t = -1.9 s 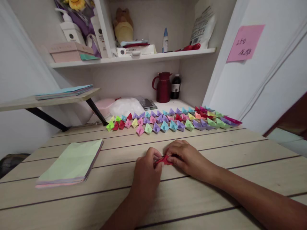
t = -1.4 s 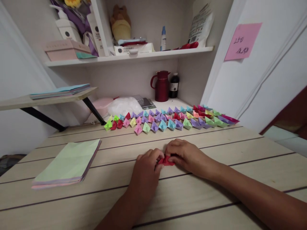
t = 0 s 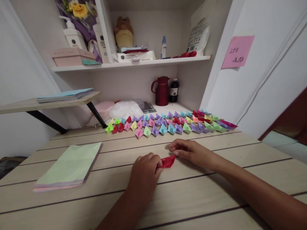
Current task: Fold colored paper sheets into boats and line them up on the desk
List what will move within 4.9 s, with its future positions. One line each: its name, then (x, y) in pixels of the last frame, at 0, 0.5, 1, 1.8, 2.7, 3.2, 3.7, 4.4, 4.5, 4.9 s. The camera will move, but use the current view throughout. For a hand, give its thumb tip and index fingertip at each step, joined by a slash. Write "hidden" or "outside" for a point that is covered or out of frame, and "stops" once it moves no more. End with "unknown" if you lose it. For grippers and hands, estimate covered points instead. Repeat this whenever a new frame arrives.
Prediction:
red paper boat: (167, 162) (169, 165) (172, 168) (160, 156) (160, 156) (159, 155) (160, 155) (155, 159) (154, 162) (153, 163)
left hand: (158, 169)/(160, 170) (165, 176)/(165, 173) (171, 179)/(171, 179) (157, 173)/(157, 160) (159, 167)/(161, 161) (160, 167)/(160, 167) (156, 167)/(157, 163) (145, 162)/(147, 156) (144, 161)/(147, 154) (137, 154)/(143, 148)
right hand: (175, 153)/(169, 150) (174, 158)/(169, 154) (173, 157)/(174, 162) (171, 148)/(167, 147) (165, 168)/(164, 169) (164, 165)/(164, 168) (168, 151)/(164, 148) (165, 160)/(159, 152) (165, 161)/(158, 153) (168, 155)/(161, 150)

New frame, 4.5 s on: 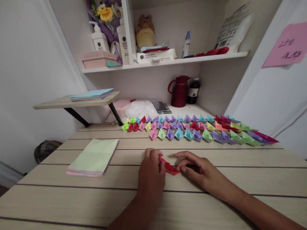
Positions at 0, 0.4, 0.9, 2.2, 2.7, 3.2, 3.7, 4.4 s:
red paper boat: (170, 168) (169, 169) (169, 169) (164, 164) (133, 131) (144, 131) (144, 133) (145, 134)
left hand: (159, 164)/(163, 158) (153, 157)/(159, 152) (147, 160)/(148, 151) (157, 174)/(160, 178) (133, 136)/(134, 136) (143, 139)/(143, 140) (144, 140)/(144, 143) (144, 141)/(144, 142)
right hand: (182, 168)/(174, 158) (185, 162)/(178, 156) (185, 165)/(177, 160) (182, 166)/(177, 167) stops

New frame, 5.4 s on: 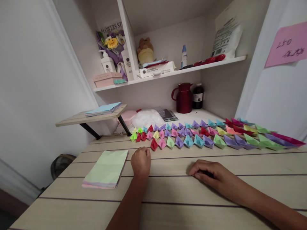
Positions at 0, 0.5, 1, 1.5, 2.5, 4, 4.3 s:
left hand: (147, 151)/(148, 154) (153, 151)/(153, 158) (153, 152)/(155, 154) (150, 151)/(151, 153) (146, 149)/(147, 144) (154, 154)/(150, 156) (156, 175)/(156, 178)

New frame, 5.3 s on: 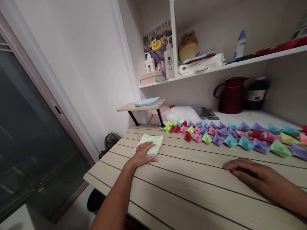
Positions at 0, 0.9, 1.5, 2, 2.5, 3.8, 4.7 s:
light green paper sheet: (152, 142) (152, 142) (152, 142) (152, 143) (151, 141) (189, 143) (228, 160)
left hand: (158, 161)/(156, 146) (156, 157)/(156, 146) (156, 157)/(156, 146) (156, 157)/(156, 146) (155, 153)/(156, 142) (184, 135)/(181, 134) (219, 148)/(218, 147)
right hand: (233, 174)/(226, 171) (235, 175)/(228, 171) (235, 176)/(228, 172) (236, 177)/(228, 172) (235, 176)/(227, 173) (238, 161)/(229, 143) (243, 160)/(225, 155)

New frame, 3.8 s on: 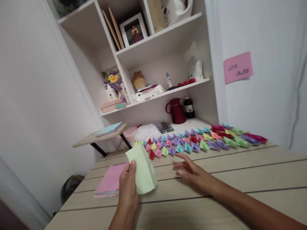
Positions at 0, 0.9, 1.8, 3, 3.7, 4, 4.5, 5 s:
light green paper sheet: (142, 169) (170, 178) (179, 177) (183, 185) (180, 185) (181, 183) (178, 183) (179, 175)
left hand: (139, 161)/(139, 160) (165, 165)/(168, 162) (174, 174)/(176, 168) (178, 194)/(185, 191) (175, 191)/(182, 187) (173, 196)/(186, 197) (174, 198)/(188, 200) (192, 200)/(184, 173)
right hand: (180, 172)/(176, 156) (178, 171)/(171, 170) (191, 154)/(188, 147) (196, 191)/(187, 188) (185, 182)/(186, 178) (191, 175)/(189, 171) (186, 185)/(189, 180) (184, 173)/(182, 167)

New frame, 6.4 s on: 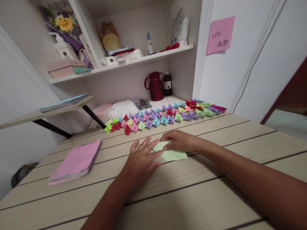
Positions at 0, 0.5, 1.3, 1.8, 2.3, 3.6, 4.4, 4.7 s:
light green paper sheet: (170, 153) (161, 147) (157, 149) (157, 150) (157, 148) (149, 136) (151, 141) (149, 141)
left hand: (160, 163)/(164, 154) (156, 164)/(158, 153) (157, 167)/(160, 155) (156, 167)/(162, 154) (157, 165)/(163, 156) (148, 143)/(145, 143) (146, 143)/(148, 147) (146, 143)/(148, 146)
right hand: (165, 151)/(163, 146) (170, 140)/(160, 136) (161, 142)/(163, 144) (160, 142)/(163, 141) (161, 146)/(160, 141) (152, 137)/(156, 140) (156, 130)/(150, 135) (153, 139)/(147, 137)

